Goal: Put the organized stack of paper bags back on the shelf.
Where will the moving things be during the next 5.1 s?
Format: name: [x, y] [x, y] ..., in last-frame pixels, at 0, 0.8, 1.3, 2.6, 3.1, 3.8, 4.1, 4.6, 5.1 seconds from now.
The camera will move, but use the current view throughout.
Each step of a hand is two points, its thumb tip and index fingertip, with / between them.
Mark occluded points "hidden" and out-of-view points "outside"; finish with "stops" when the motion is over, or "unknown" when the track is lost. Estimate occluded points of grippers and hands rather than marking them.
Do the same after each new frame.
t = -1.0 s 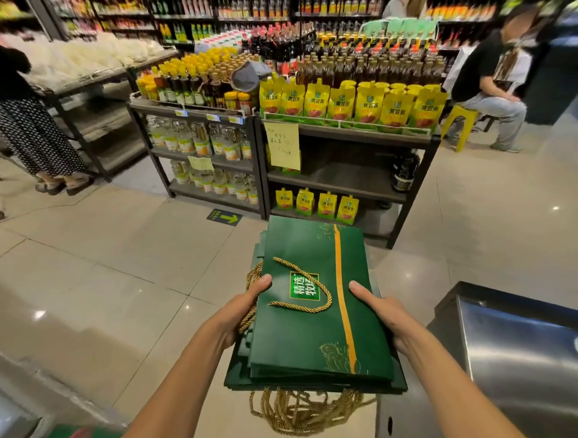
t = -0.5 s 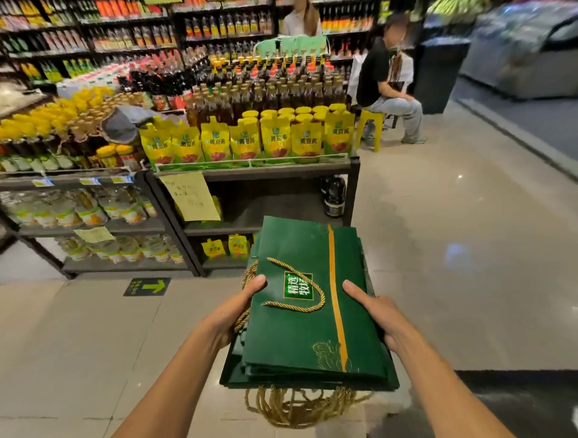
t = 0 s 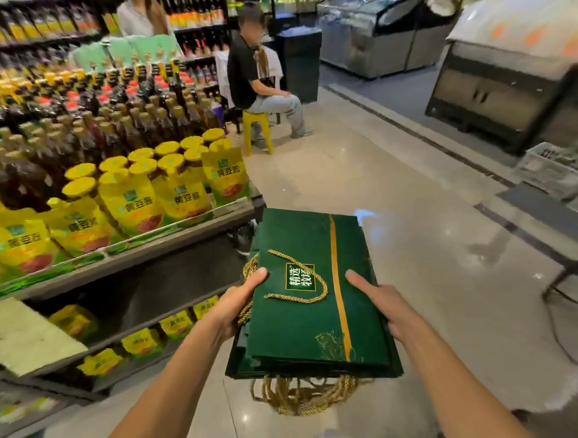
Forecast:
stack of green paper bags: [312, 294] [326, 136] [291, 94] [205, 60] [167, 59] [112, 71] [93, 77] [82, 84] [91, 81]
left hand: [267, 274]/[275, 291] [306, 122]/[305, 143] [276, 85]/[275, 104] [193, 58]/[195, 69] [157, 56]/[160, 67] [109, 70]/[113, 79] [93, 76]/[96, 84] [88, 80]/[94, 90] [99, 76]/[104, 85]
right hand: [343, 276]/[347, 290] [341, 119]/[343, 133] [301, 81]/[303, 91] [208, 50]/[210, 56] [168, 52]/[171, 58] [106, 65]/[108, 71] [85, 70]/[87, 78] [70, 79]/[71, 86] [78, 79]/[79, 85]

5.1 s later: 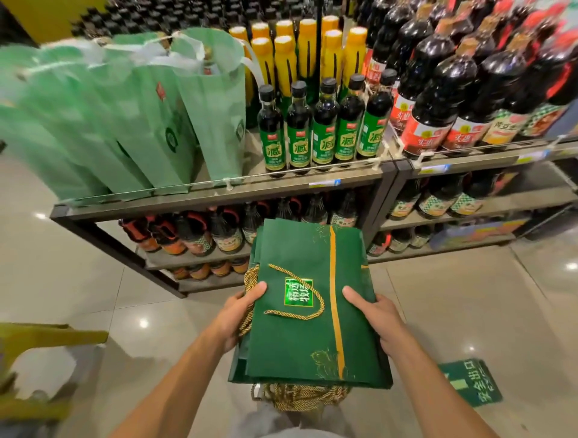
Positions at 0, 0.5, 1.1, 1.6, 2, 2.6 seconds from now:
stack of green paper bags: [308, 303] [401, 305] outside outside outside [542, 180]
left hand: [266, 288]/[271, 295] [362, 282]/[356, 288] outside/[577, 255] outside outside/[572, 205] [532, 171]/[530, 180]
right hand: [343, 292]/[348, 292] [446, 303]/[444, 305] outside outside outside [566, 168]/[553, 180]

